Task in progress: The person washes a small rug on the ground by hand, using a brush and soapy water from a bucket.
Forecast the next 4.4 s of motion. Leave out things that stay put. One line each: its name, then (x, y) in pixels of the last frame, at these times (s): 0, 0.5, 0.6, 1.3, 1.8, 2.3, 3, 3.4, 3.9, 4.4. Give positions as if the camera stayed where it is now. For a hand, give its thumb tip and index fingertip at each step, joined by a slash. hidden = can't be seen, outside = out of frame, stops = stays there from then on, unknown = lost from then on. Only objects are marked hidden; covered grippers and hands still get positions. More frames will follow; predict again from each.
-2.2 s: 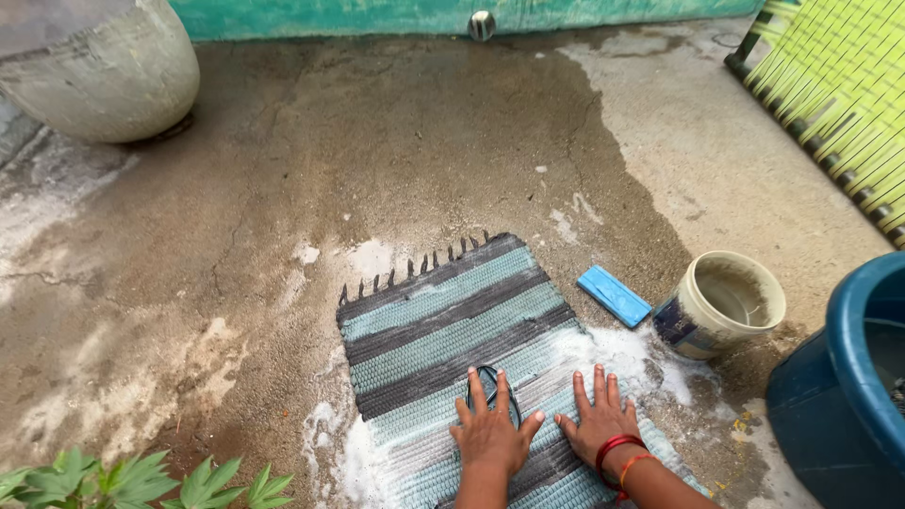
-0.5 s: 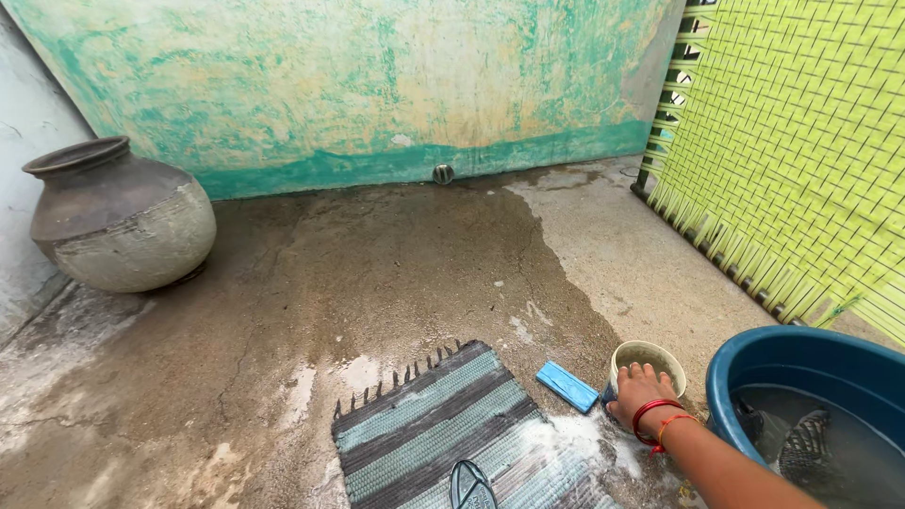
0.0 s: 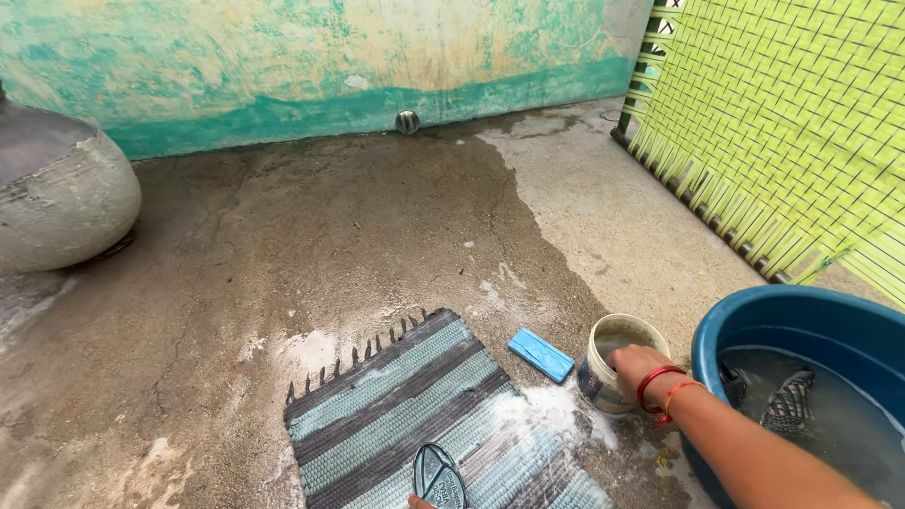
dark teal oval scrub brush: (450, 483) (456, 476) (453, 482) (458, 501) (437, 487) (486, 424) outside (430, 460) (452, 441) (486, 414)
right hand: (626, 377)/(614, 370) (613, 347)/(605, 356) (621, 348)/(615, 360) (438, 456)/(443, 448) outside/(421, 466) (469, 456)/(471, 414) outside/(380, 488) (422, 502)/(417, 449) (439, 486)/(432, 439) (480, 449)/(469, 408)

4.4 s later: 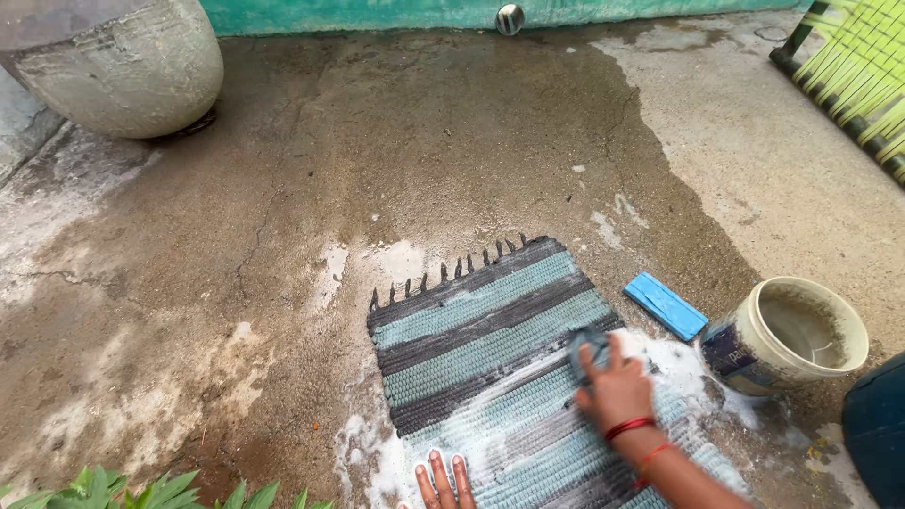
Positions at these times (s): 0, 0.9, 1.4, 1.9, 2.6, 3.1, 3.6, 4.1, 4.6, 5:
dark teal oval scrub brush: (593, 359) (627, 354) (538, 427) (537, 408) (533, 412) (526, 413) (503, 416) (481, 421) (449, 439) (470, 443)
left hand: (462, 480)/(454, 454) outside/(448, 460) outside/(452, 460) (575, 413)/(510, 389) (553, 425)/(524, 383) (553, 434)/(521, 387) (531, 435)/(503, 392) (512, 437)/(487, 395) (486, 446)/(457, 405) (502, 459)/(481, 412)
right hand: (583, 395)/(574, 349) (605, 392)/(601, 346) (560, 408)/(570, 370) (598, 423)/(621, 374) (592, 422)/(615, 376) stops

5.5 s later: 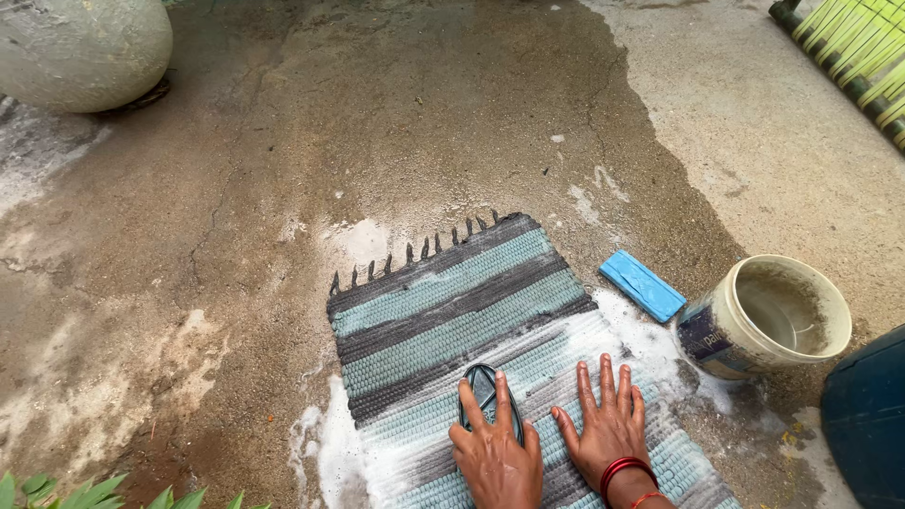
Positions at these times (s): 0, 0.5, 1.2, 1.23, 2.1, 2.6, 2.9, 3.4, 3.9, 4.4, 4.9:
dark teal oval scrub brush: (489, 406) (486, 435) (511, 346) (486, 363) (533, 341) (486, 346) (406, 403) (507, 341) (590, 316) (579, 322) (583, 319)
left hand: (527, 422)/(497, 381) (461, 469)/(409, 438) (455, 466)/(403, 436) (451, 463)/(404, 437) (429, 442)/(410, 430) (468, 466)/(398, 433) (426, 461)/(399, 434) (476, 475)/(399, 438) (473, 477)/(400, 436) stops
right hand: (557, 412)/(583, 365) (499, 406)/(537, 366) (488, 375)/(496, 331) (466, 390)/(472, 345) (508, 371)/(503, 333) (475, 376)/(465, 339) (409, 427)/(396, 382) (490, 369)/(491, 329) (557, 342)/(558, 303) stops

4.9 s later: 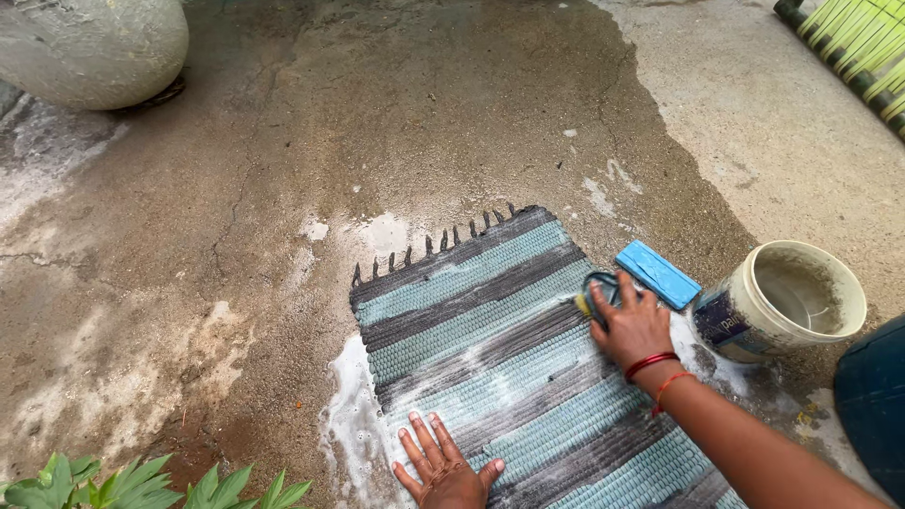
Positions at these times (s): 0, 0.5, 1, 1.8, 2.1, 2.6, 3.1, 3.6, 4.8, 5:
dark teal oval scrub brush: (605, 301) (613, 308) (571, 339) (519, 374) (622, 326) (647, 348) (601, 371) (606, 394) (518, 410) (422, 467)
left hand: (502, 457)/(431, 419) (500, 462)/(433, 423) (505, 456)/(435, 416) (505, 459)/(433, 418) (506, 458)/(435, 421) (508, 465)/(436, 422) (508, 462)/(436, 421) (515, 422)/(434, 411) (557, 426)/(525, 379) (471, 459)/(426, 422)
right hand: (583, 328)/(581, 290) (592, 333)/(590, 292) (563, 373)/(554, 328) (525, 402)/(520, 353) (599, 356)/(600, 316) (619, 377)/(620, 337) (584, 401)/(588, 357) (648, 404)/(651, 359) stops

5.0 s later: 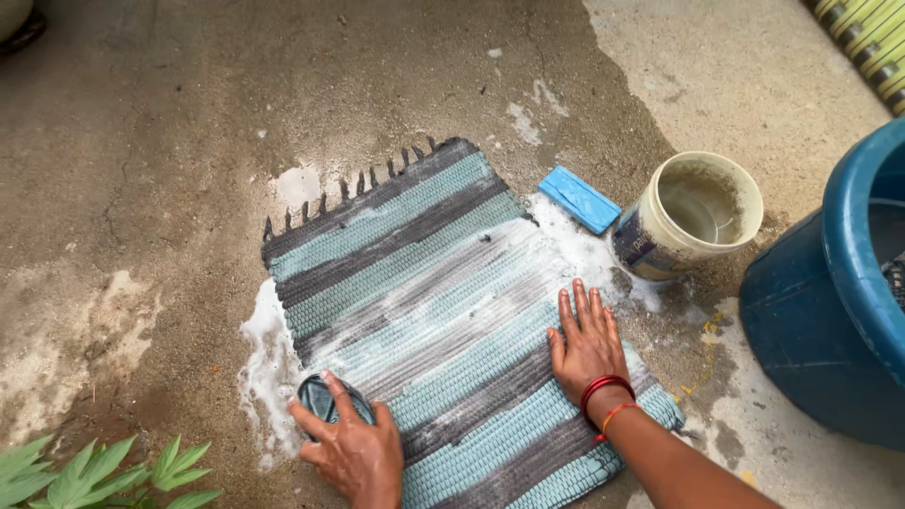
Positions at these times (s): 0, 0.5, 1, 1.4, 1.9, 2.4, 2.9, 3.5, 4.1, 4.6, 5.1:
dark teal oval scrub brush: (338, 411) (352, 389) (406, 331) (430, 322) (308, 384) (320, 350) (306, 361) (310, 353) (312, 354) (432, 293) (425, 297)
left hand: (382, 400)/(334, 369) (392, 394)/(361, 349) (434, 355)/(410, 308) (450, 344)/(419, 303) (343, 385)/(304, 355) (356, 354)/(321, 322) (349, 351)/(311, 319) (347, 353)/(314, 320) (357, 360)/(325, 323) (455, 318)/(436, 272) (442, 321)/(416, 278)

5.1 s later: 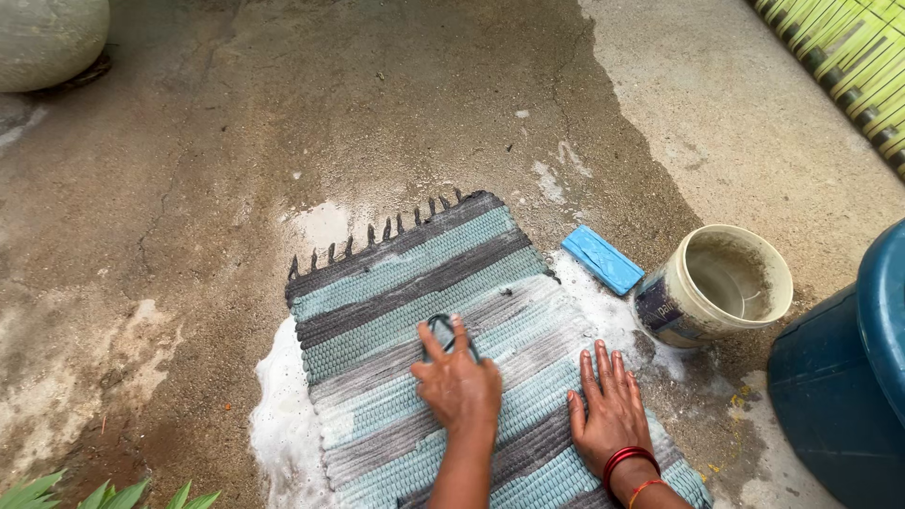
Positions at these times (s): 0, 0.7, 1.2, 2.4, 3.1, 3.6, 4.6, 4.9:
dark teal oval scrub brush: (451, 346) (370, 423) (356, 408) (330, 403) (342, 462) (323, 400) (536, 298) (420, 352)
left hand: (468, 373)/(444, 327) (383, 462)/(353, 448) (440, 499)/(388, 454) (428, 502)/(426, 482) (420, 499)/(415, 483) (429, 501)/(425, 486) (395, 440)/(331, 387) (398, 434)/(335, 384)
right hand: (571, 393)/(583, 347) (514, 388)/(535, 351) (342, 456)/(310, 395) (327, 448)/(276, 424) (336, 488)/(282, 468) (317, 449)/(276, 417) (492, 326)/(499, 286) (413, 376)/(403, 331)

